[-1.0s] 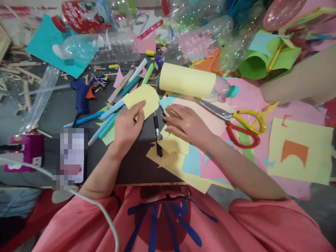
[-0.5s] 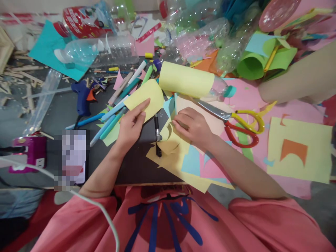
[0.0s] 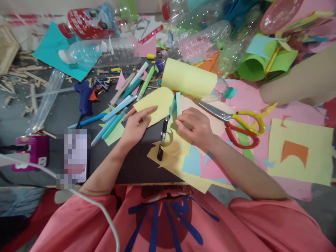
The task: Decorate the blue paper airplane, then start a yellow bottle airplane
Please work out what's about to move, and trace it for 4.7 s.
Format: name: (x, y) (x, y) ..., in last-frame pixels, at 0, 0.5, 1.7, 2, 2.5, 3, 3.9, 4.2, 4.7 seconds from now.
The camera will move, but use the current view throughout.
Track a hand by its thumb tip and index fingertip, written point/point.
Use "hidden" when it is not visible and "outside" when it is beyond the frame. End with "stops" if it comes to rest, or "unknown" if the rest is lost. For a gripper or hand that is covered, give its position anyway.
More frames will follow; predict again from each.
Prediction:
peach paper sheet: (202, 119) (202, 118) (195, 122) (180, 115) (179, 114) (149, 104) (190, 146) (194, 142) (199, 138)
left hand: (150, 117)/(157, 108) (158, 124)/(159, 115) (168, 110)/(175, 105) (148, 105)/(155, 102) (155, 108)/(154, 99) (114, 89)/(112, 82) (160, 125)/(165, 122) (156, 117)/(161, 116) (157, 121)/(153, 104)
right hand: (177, 120)/(176, 127) (171, 123)/(165, 122) (187, 104)/(179, 95) (192, 100)/(182, 93) (192, 99)/(181, 93) (188, 100)/(180, 95) (197, 121)/(190, 105) (171, 134)/(165, 120) (179, 126)/(177, 111)

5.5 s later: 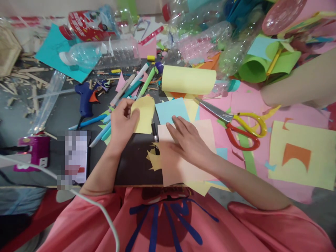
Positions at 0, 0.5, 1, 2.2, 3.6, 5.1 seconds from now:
yellow arch-shaped paper cutout: (143, 115) (162, 118) (172, 119) (172, 116) (170, 114) (170, 107)
yellow arch-shaped paper cutout: hidden hidden hidden (187, 109) (204, 105) (200, 113)
left hand: (138, 110)/(134, 110) (158, 115)/(147, 114) (159, 123)/(157, 110) (163, 131)/(166, 113) (163, 128)/(167, 117) (162, 128)/(165, 115)
right hand: (169, 142)/(165, 125) (175, 126)/(176, 119) (178, 122)/(183, 119) (198, 111)/(194, 110) (197, 120)/(184, 111) (188, 124)/(187, 126)

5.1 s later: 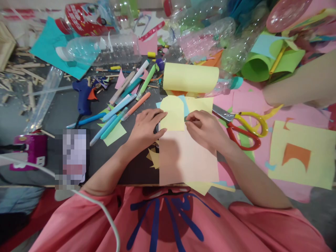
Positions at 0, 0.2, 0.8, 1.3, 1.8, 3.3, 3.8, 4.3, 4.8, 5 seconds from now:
black pen: hidden hidden (155, 128) (156, 129) (164, 127) (189, 147) (188, 146) (192, 148) (198, 149) (223, 135)
right hand: (189, 123)/(187, 125) (189, 122)/(187, 124) (152, 123)/(153, 127) (152, 121)/(152, 125) (164, 105)/(168, 116) (174, 140)/(177, 132) (175, 135)/(173, 131) (176, 134)/(174, 132) (178, 137)/(175, 128) (196, 121)/(186, 113)

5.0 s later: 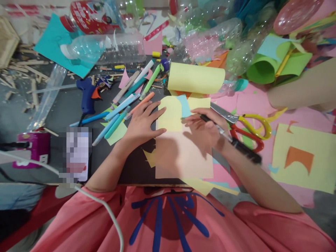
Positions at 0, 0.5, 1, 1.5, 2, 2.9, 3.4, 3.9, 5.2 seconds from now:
peach paper sheet: (184, 150) (184, 150) (184, 150) (184, 150) (184, 150) (184, 150) (186, 152) (202, 166) (192, 135)
black pen: (228, 137) (218, 116) (218, 115) (217, 115) (216, 117) (175, 109) (170, 106) (172, 115) hidden
left hand: (165, 129)/(165, 109) (164, 128)/(170, 113) (162, 126)/(174, 123) (161, 126)/(174, 123) (162, 127)/(174, 123) (161, 120)/(168, 117) (168, 126)/(172, 118) (178, 136)/(181, 135) (165, 124)/(169, 107)
right hand: (201, 122)/(190, 114) (186, 112)/(195, 121) (185, 113)/(195, 121) (186, 114)/(195, 121) (187, 110)/(195, 120) (190, 120)/(190, 122) (195, 125)/(193, 125) (194, 142)/(193, 137) (175, 132)/(169, 105)

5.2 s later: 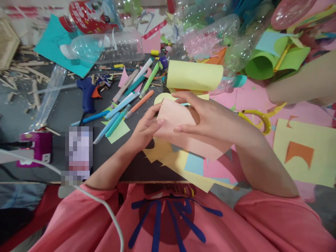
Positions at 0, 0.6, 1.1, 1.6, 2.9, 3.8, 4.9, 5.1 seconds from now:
peach paper sheet: (192, 131) (191, 130) (178, 138) (179, 140) (177, 145) (177, 145) (181, 138) (191, 148)
left hand: (165, 121)/(168, 105) (174, 122)/(166, 128) (170, 118)/(159, 122) (169, 118)/(158, 122) (169, 117)/(152, 124) (169, 116)/(152, 127) (167, 117)/(153, 130) (173, 128)/(157, 136)
right hand: (175, 129)/(168, 102) (179, 128)/(175, 117) (166, 117)/(172, 112) (170, 112)/(183, 114) (173, 110)/(187, 116) (174, 109)/(193, 115) (172, 109)/(190, 116) (174, 119)/(191, 124)

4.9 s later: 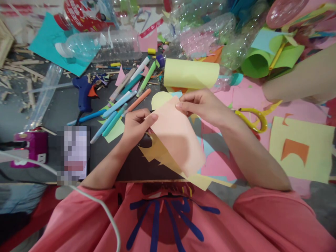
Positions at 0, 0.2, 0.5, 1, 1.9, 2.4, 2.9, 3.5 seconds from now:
peach paper sheet: (177, 136) (188, 146) (188, 156) (185, 154) (175, 122) (179, 112) (183, 108) (184, 108)
left hand: (163, 115)/(149, 129) (169, 127)/(154, 135) (164, 126)/(159, 133) (157, 122)/(154, 129) (150, 109)/(149, 114) (149, 108)/(145, 116) (149, 112)/(147, 119) (150, 112)/(148, 119)
right hand: (169, 107)/(187, 114) (171, 118)/(188, 122) (169, 132)/(182, 133) (166, 125)/(171, 130) (186, 110)/(188, 116) (204, 88)/(208, 93) (207, 78)/(212, 83) (205, 77)/(214, 80)

